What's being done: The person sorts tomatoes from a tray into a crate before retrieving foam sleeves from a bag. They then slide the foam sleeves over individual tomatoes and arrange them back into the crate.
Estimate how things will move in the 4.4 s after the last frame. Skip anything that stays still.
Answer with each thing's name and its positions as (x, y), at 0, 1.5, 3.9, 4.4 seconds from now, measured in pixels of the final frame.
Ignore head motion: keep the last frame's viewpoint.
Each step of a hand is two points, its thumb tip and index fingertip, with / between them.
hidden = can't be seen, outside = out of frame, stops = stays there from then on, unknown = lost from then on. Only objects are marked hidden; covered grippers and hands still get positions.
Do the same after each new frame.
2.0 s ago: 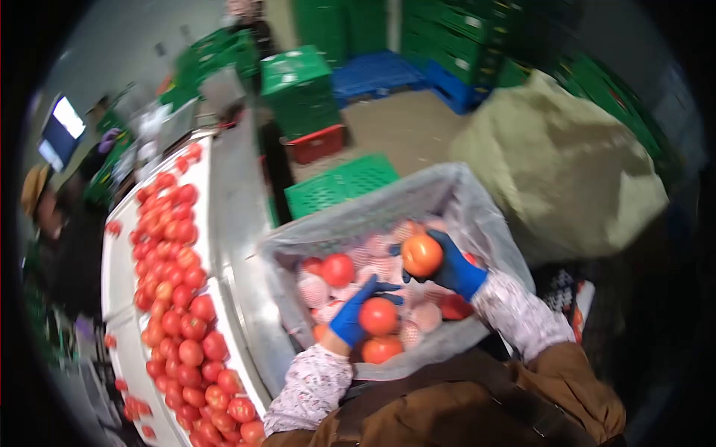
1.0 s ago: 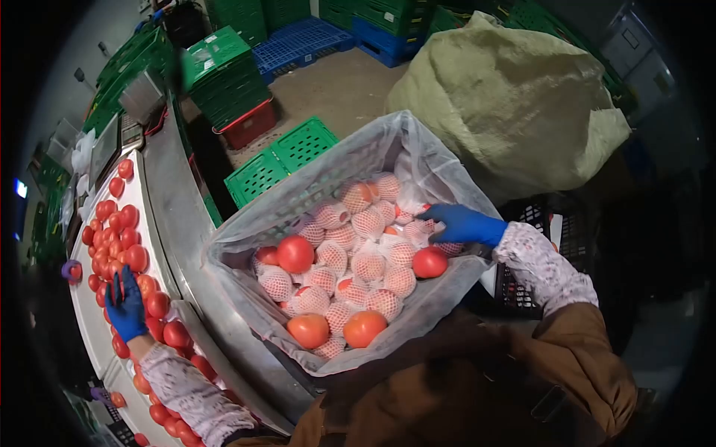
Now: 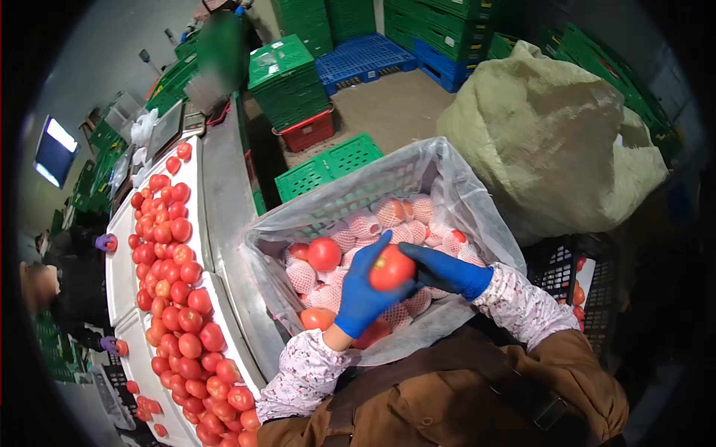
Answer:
red tomato: (392, 269) (439, 263) (150, 259) hidden
red tomato: (373, 333) (373, 333) (383, 248) (319, 260)
left hand: (401, 277)/(377, 234) (419, 247)/(441, 253) (159, 251)/(152, 246) (327, 275)/(308, 229)
right hand: (407, 247)/(389, 255) (440, 283)/(442, 233) (402, 229)/(382, 236) (333, 243)/(321, 247)

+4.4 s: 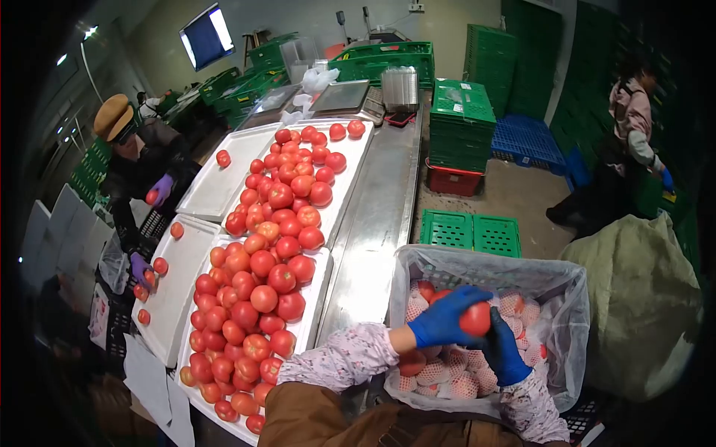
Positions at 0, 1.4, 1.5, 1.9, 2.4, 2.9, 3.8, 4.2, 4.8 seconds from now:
orange-red tomato: (411, 362) (411, 362) (412, 362) (425, 361) (440, 359) (456, 356) (510, 367) (430, 317) (239, 227)
large red tomato: (441, 297) (491, 335) (507, 344) (578, 405) (586, 441) outside hidden hidden hidden
left hand: (478, 335)/(486, 291) (492, 326)/(493, 313) (510, 331)/(512, 320) (546, 404)/(560, 378) unknown
right hand: (495, 313)/(476, 308) (483, 355)/(503, 315) (496, 362)/(518, 322) (556, 409)/(590, 387) unknown

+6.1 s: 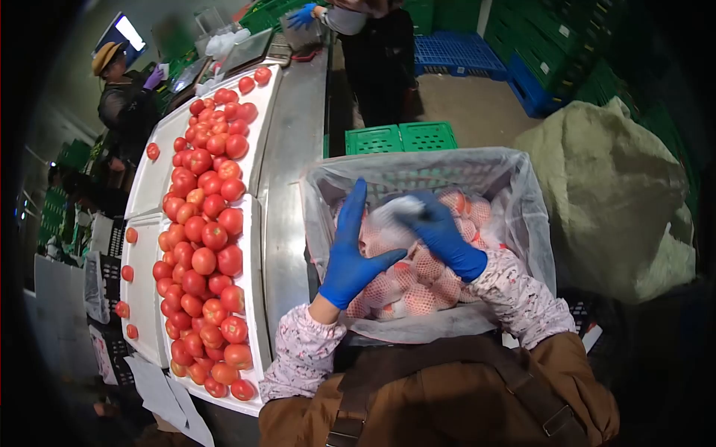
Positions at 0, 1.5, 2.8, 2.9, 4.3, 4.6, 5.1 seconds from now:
bunch of white foam sleeves: (394, 212) (366, 222) (392, 231) (407, 233) (383, 224) (379, 225) (377, 215)
left hand: (380, 227)/(366, 195) (376, 229)/(371, 200) (389, 226)/(379, 196) (406, 245)/(393, 199) (382, 219)/(384, 204) (374, 218)/(375, 204) (375, 215)/(380, 202)
right hand: (404, 212)/(402, 202) (421, 227)/(421, 222) (461, 201)/(461, 193) (434, 215)/(432, 204) (445, 255)/(450, 247) (456, 259)/(457, 250) (395, 234)/(383, 225)

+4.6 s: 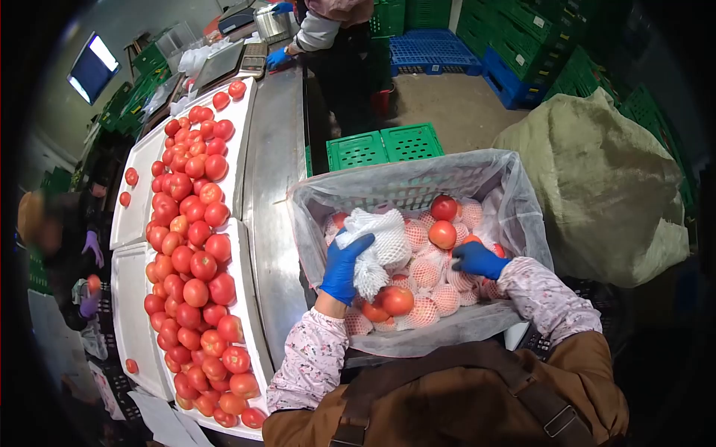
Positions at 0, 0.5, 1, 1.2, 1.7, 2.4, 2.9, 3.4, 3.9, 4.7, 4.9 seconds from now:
bunch of white foam sleeves: (376, 244) (368, 234) (349, 228) (349, 226) (341, 221) (339, 227) (388, 225) (315, 227) (319, 222) (324, 225) (367, 239)
left hand: (370, 237)/(369, 221) (370, 233)/(373, 218) (346, 226)/(346, 210) (348, 225)/(349, 210) (337, 223)/(334, 205) (327, 223)/(335, 204) (367, 235)/(374, 220) (331, 227)/(340, 214) (335, 228)/(341, 214) (346, 226)/(348, 207) (379, 248)/(383, 224)
right hand: (453, 266)/(453, 256) (393, 251)/(379, 242) (455, 243)/(449, 239) (430, 289)/(413, 269) (387, 257)/(378, 240) (450, 205)/(442, 192) (428, 199)/(421, 190) (387, 214)/(380, 196) (382, 219)/(384, 212) (466, 167)/(462, 164) (395, 217)/(386, 203)

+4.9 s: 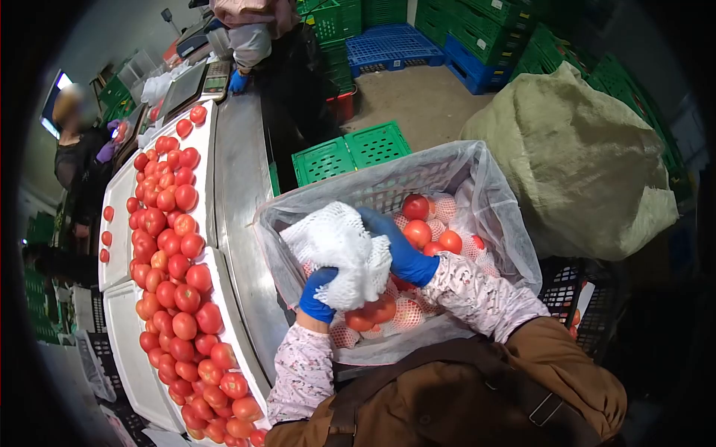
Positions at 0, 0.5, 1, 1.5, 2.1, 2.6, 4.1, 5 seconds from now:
bunch of white foam sleeves: (339, 251) (322, 244) (319, 246) (449, 236) hidden (673, 158) hidden hidden
dark red tomato: (415, 208) (415, 208) (437, 209) (573, 342) stops
large orange-red tomato: (416, 234) (416, 234) hidden hidden hidden hidden (382, 238) (370, 251)
small orange-red tomato: (449, 242) hidden hidden hidden hidden hidden hidden (410, 234)
left hand: (347, 262)/(349, 237) (336, 250)/(335, 234) (377, 255)/(381, 243) (523, 267)/(529, 257) unknown
right hand: (359, 229)/(348, 216) (387, 201)/(387, 197) (458, 228)/(463, 209) (593, 332)/(618, 270) unknown

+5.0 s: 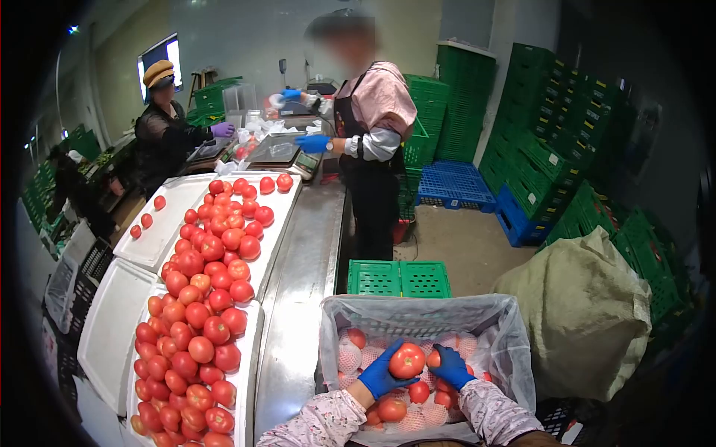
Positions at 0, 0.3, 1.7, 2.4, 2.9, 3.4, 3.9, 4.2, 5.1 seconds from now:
large orange-red tomato: (407, 361) (407, 361) (417, 357) (409, 348) (410, 350) (512, 404) hidden hidden hidden
small orange-red tomato: (434, 359) (433, 358) hidden (435, 357) (434, 357) (514, 390) hidden hidden hidden
red tomato: hidden hidden hidden hidden hidden hidden (456, 382) (454, 379) (427, 373)
left hand: (398, 345)/(411, 349) (399, 343)/(414, 349) (410, 352)/(425, 355) (393, 337)/(414, 341) (400, 342)/(413, 342) (438, 397)/(446, 389) (431, 420)/(439, 409) (437, 382)/(439, 372) (442, 374)/(436, 360)
right hand: (429, 368)/(436, 346) (429, 369)/(435, 346) (428, 367)/(434, 345) (431, 365)/(436, 344) (430, 365)/(436, 344) (503, 420)/(510, 394) (574, 417)/(579, 404) (473, 390)/(472, 380) (440, 365)/(434, 361)

